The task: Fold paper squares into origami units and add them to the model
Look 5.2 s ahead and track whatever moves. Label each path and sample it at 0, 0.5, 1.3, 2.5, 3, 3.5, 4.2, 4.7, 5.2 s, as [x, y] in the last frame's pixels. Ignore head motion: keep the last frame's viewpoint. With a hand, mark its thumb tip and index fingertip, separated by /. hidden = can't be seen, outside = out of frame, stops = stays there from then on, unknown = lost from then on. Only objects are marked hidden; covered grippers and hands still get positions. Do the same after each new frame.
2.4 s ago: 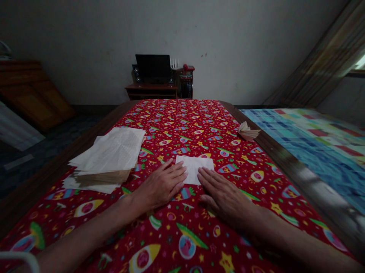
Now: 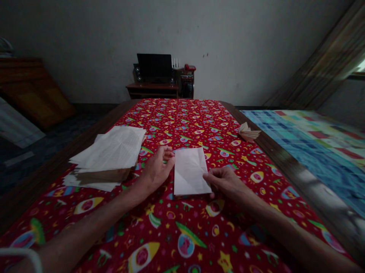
white folded paper sheet: [191, 172] [196, 173] [194, 173] [193, 162] stops
left hand: [175, 157]/[175, 151] [192, 200]/[198, 176] [190, 198]/[196, 171] [183, 165]/[180, 143] [185, 164]/[189, 162] [192, 177]/[200, 168] [192, 179]/[200, 170] [185, 184]/[191, 171] [193, 176]/[196, 162]
right hand: [202, 173]/[211, 185] [210, 172]/[216, 185] [213, 184]/[203, 181] [206, 164]/[210, 172] [206, 164]/[211, 172] [206, 163]/[211, 172] [199, 184]/[193, 166] [202, 190]/[198, 169] [196, 181]/[195, 162]

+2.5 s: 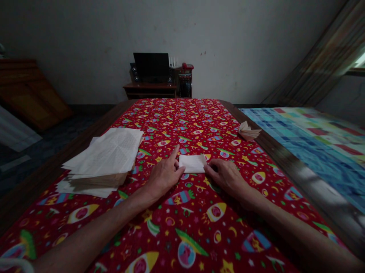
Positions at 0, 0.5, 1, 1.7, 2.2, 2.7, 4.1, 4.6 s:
left hand: [182, 167]/[179, 144] [184, 167]/[188, 164] [192, 180]/[200, 170] [192, 181]/[200, 172] [184, 187]/[191, 173] [193, 178]/[196, 164] [183, 182]/[188, 169] [183, 178]/[186, 165]
right hand: [206, 166]/[211, 174] [206, 165]/[211, 173] [206, 165]/[212, 174] [199, 187]/[193, 168] [202, 193]/[198, 171] [196, 183]/[194, 164] [205, 181]/[200, 168] [204, 182]/[203, 168]

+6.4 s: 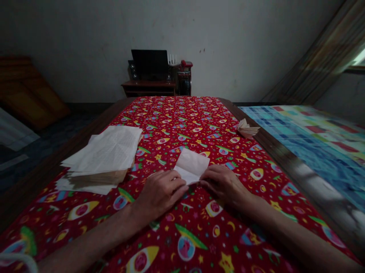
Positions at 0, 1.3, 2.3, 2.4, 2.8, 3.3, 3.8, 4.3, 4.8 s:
left hand: [185, 187]/[184, 188] [181, 180]/[175, 185] [181, 181]/[175, 187] [181, 181]/[175, 187] [181, 182]/[174, 187] [181, 181]/[174, 187] [181, 182]/[175, 186] [181, 191]/[198, 183] [167, 194]/[191, 185]
right hand: [201, 182]/[202, 184] [204, 176]/[204, 179] [213, 197]/[201, 184] [213, 197]/[201, 183] [212, 198]/[200, 183] [213, 197]/[200, 183] [212, 197]/[200, 183] [211, 195]/[200, 184] [209, 192]/[201, 184]

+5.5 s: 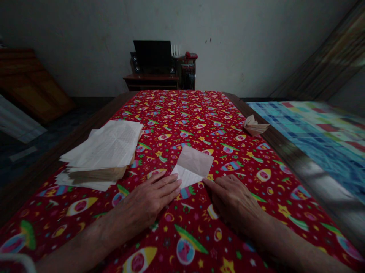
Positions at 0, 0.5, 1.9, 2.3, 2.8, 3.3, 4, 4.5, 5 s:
white folded paper sheet: [192, 167] [191, 167] [202, 175] [203, 172] [201, 174] [198, 172] [197, 170] stops
left hand: [161, 196]/[183, 192] [175, 198]/[185, 192] [194, 205]/[210, 201] [189, 180]/[193, 179] [184, 193]/[197, 187] [183, 194]/[198, 189] [182, 193]/[196, 190] [186, 192]/[201, 184] [187, 193]/[200, 188]
right hand: [212, 192]/[204, 185] [208, 158]/[206, 145] [223, 185]/[216, 187] [218, 182]/[211, 182] [217, 199]/[208, 190] [213, 194]/[206, 194] [205, 174]/[211, 180] [204, 173]/[210, 178] [203, 172]/[210, 177]

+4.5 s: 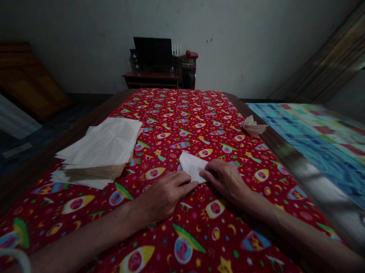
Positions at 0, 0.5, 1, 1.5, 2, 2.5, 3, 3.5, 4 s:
left hand: [184, 191]/[199, 184] [185, 192]/[198, 187] [182, 194]/[198, 185] [183, 193]/[198, 186] [184, 194]/[198, 185] [183, 195]/[198, 186] [182, 194]/[197, 188] stops
right hand: [202, 172]/[208, 178] [202, 171]/[208, 177] [203, 172]/[208, 177] [207, 172]/[207, 175] [208, 193]/[205, 185] [217, 187]/[215, 182] [207, 191]/[204, 187] [204, 195]/[193, 181] [203, 190]/[194, 175]

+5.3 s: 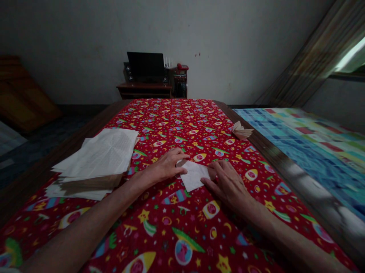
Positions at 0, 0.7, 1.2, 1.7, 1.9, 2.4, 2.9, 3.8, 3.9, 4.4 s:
left hand: [185, 170]/[190, 159] [184, 170]/[181, 166] [179, 166]/[180, 169] [175, 166]/[178, 171] [177, 169]/[183, 170] [201, 204]/[206, 182] [200, 204]/[203, 188] [183, 170]/[179, 171] [185, 168]/[182, 165] [186, 174]/[187, 153]
right hand: [206, 180]/[208, 172] [208, 176]/[210, 177] [209, 176]/[209, 179] [213, 188]/[210, 188] [212, 188]/[209, 189] [207, 188]/[210, 188] [204, 195]/[195, 179] [209, 183]/[211, 186] [208, 180]/[212, 181] [207, 180]/[210, 168]

